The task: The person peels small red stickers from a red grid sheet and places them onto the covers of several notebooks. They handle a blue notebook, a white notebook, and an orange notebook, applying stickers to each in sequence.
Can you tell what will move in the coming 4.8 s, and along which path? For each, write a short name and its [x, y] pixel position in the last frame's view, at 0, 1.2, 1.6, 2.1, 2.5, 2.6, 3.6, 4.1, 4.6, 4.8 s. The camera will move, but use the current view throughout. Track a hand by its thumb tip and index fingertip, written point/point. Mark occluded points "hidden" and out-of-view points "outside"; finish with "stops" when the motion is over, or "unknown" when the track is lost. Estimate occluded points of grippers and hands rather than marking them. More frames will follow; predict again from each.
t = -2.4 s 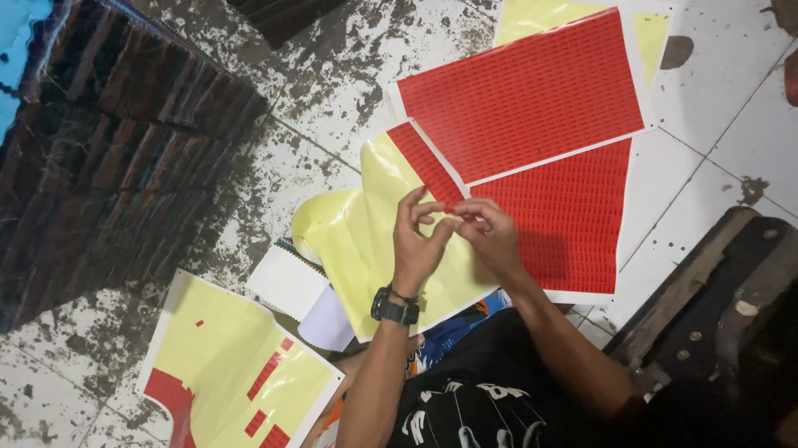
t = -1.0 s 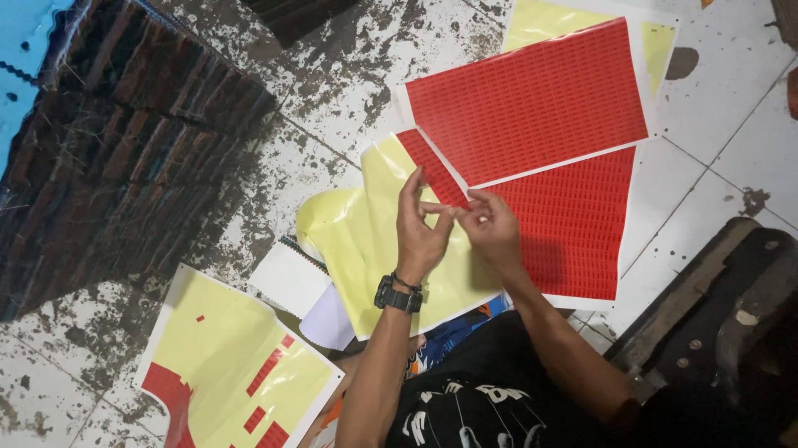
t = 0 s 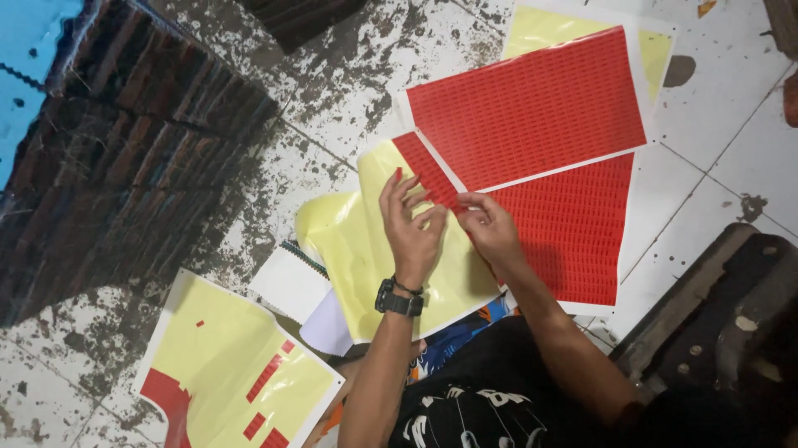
yellow backing sheet with a strip of red stickers: [394, 243] [404, 204] [398, 226] [406, 231] [398, 232] [395, 221] stops
small red sticker: hidden hidden hidden hidden hidden hidden [233, 318] [251, 305] [259, 287] [259, 285]
left hand: [446, 208]/[417, 179] [439, 213]/[407, 166] [427, 246]/[390, 198] [422, 261]/[385, 212] [412, 247]/[374, 212] [366, 265]/[333, 222] [214, 331]/[242, 310] [257, 317]/[251, 308] [263, 307]/[254, 303] [265, 301]/[260, 297]
right hand: [463, 223]/[459, 195] [483, 165]/[494, 154] [442, 202]/[451, 199] [449, 204]/[461, 194] [441, 212]/[446, 211] [417, 241]/[421, 235] [259, 309]/[257, 305] [256, 300]/[256, 295] [262, 287]/[265, 283] [265, 282]/[268, 281]

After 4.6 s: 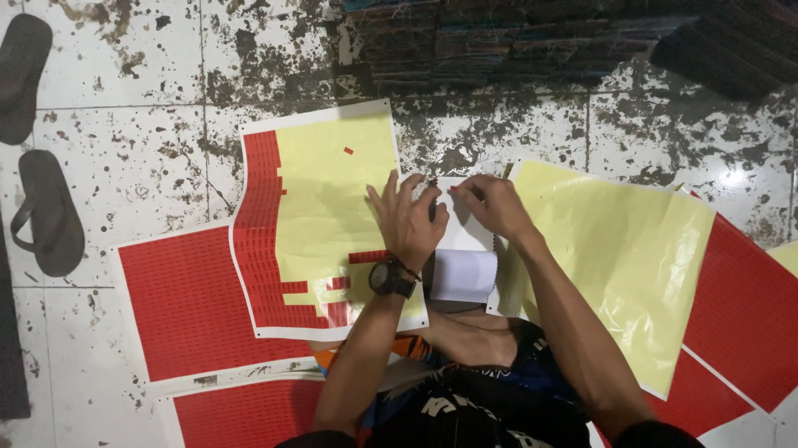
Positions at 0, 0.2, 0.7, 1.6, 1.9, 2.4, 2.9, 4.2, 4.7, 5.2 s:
left hand: [439, 205]/[437, 195] [437, 201]/[436, 194] [435, 203]/[439, 184] [438, 205]/[448, 189] [423, 202]/[424, 160] [429, 205]/[437, 161] [429, 206]/[440, 167] [439, 198]/[440, 180] [426, 198]/[435, 166] [441, 202]/[438, 197]

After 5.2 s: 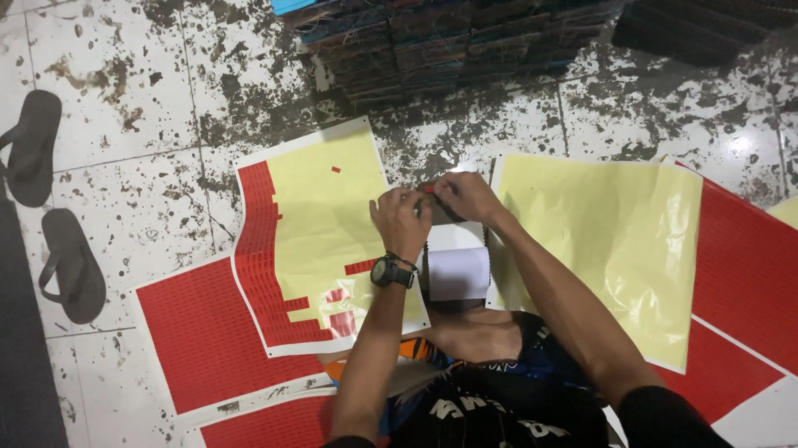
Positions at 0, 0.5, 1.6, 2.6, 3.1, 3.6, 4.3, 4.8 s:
left hand: [426, 203]/[423, 199] [423, 204]/[422, 201] [412, 190]/[408, 164] [422, 207]/[417, 202] [422, 206]/[422, 196] [404, 197]/[407, 180] [424, 170]/[427, 161] [413, 172]/[410, 165]
right hand: [440, 190]/[436, 190] [437, 190]/[449, 196] [432, 200]/[427, 193] [432, 192]/[434, 196] [436, 189]/[440, 176] [439, 187]/[445, 187] [435, 209]/[431, 206] [438, 211]/[434, 213]

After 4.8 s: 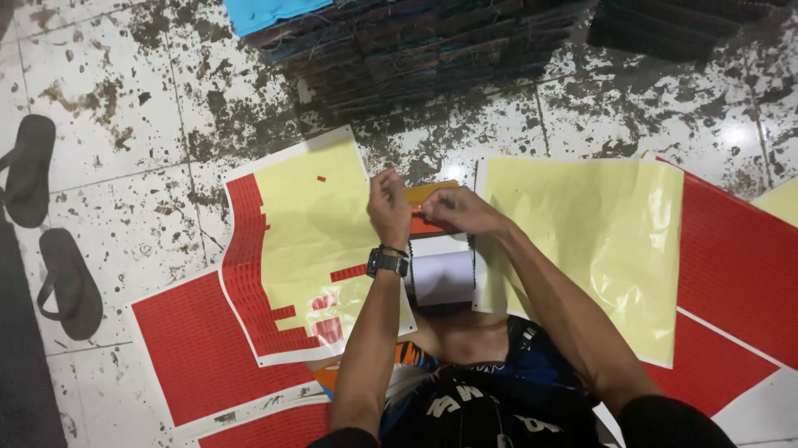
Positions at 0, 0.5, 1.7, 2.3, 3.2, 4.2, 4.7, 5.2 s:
small red sticker: hidden hidden [397, 228] [418, 211] hidden hidden hidden hidden
left hand: [398, 177]/[396, 171] [411, 211]/[406, 207] [385, 182]/[398, 166] [396, 195]/[395, 191] [414, 214]/[410, 203] [409, 204]/[417, 210] [396, 193]/[410, 193] [412, 215]/[411, 196]
right hand: [424, 215]/[421, 217] [419, 195]/[423, 199] [414, 226]/[413, 217] [426, 209]/[426, 213] [426, 193]/[435, 183] [445, 229]/[423, 198] [440, 213]/[434, 201] [445, 312]/[439, 292]

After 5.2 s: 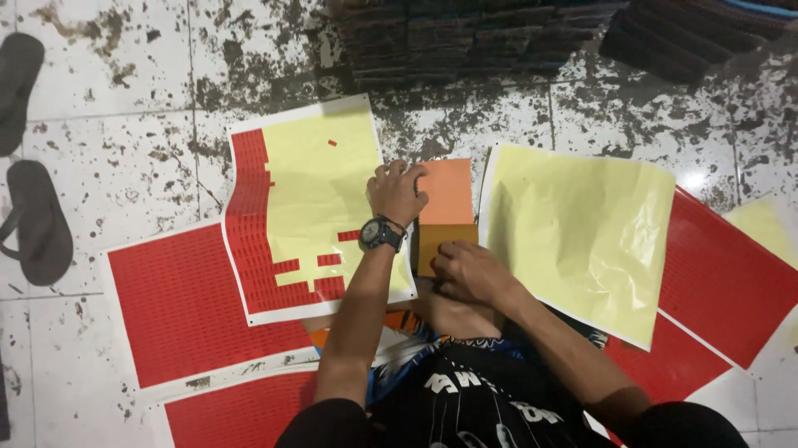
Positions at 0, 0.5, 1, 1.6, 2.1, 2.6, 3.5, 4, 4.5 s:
yellow backing sheet with a strip of red stickers: [574, 236] [574, 236] [567, 246] [576, 262] [577, 263] [578, 263] [559, 262] [563, 261] [554, 260]
left hand: [420, 193]/[421, 175] [497, 193]/[509, 179] [649, 266]/[661, 254] [616, 271]/[630, 249] [609, 264]/[621, 242] [641, 258]/[653, 237] [630, 237]/[650, 185] [641, 248]/[643, 191] [633, 231]/[670, 177]
right hand: [444, 289]/[439, 270] [566, 236]/[578, 211] [538, 294]/[554, 271] [611, 260]/[627, 256] [610, 265]/[623, 255] [610, 255]/[620, 252] [606, 252]/[615, 249] [607, 255]/[618, 240] [607, 244]/[617, 242]

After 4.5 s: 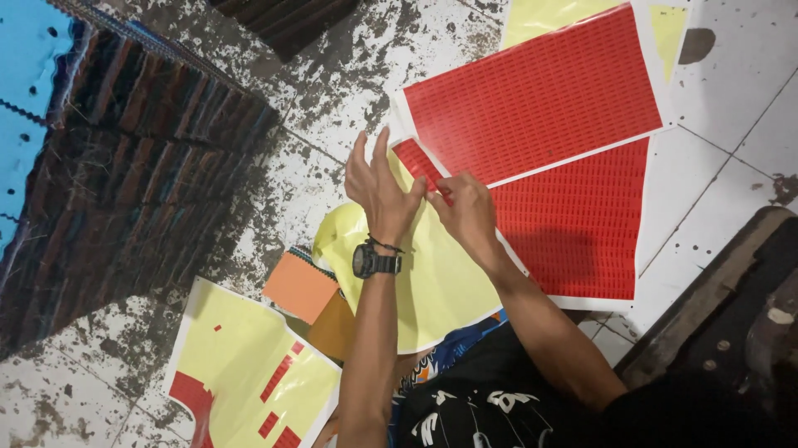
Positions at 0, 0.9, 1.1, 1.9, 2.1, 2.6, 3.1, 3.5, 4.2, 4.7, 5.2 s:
yellow backing sheet with a strip of red stickers: [409, 255] [409, 253] [409, 256] [410, 251] [410, 251] [409, 254] [398, 226] stops
swatch notebook with white and orange pages: [317, 306] [317, 306] [317, 306] [317, 306] [317, 306] [317, 306] [317, 306] [317, 306] [317, 306] [322, 312] [334, 304]
small red sticker: hidden hidden hidden hidden hidden hidden hidden hidden [255, 319] [258, 300] hidden
left hand: [424, 179]/[386, 129] [399, 181]/[379, 152] [411, 174]/[386, 130] [390, 160]/[373, 137] [389, 159]/[358, 135] [421, 179]/[384, 128] [372, 155]/[343, 135] [281, 236]/[288, 204] [214, 342]/[249, 318] [272, 311]/[275, 309] [278, 309]/[278, 304]
right hand: [430, 198]/[438, 185] [431, 189]/[436, 177] [426, 194]/[431, 181] [417, 196]/[424, 179] [422, 180]/[430, 170] [427, 191]/[430, 179] [413, 201]/[418, 198] [337, 270]/[344, 250] [273, 312]/[271, 308] [263, 302]/[271, 299] [283, 285]/[293, 279]

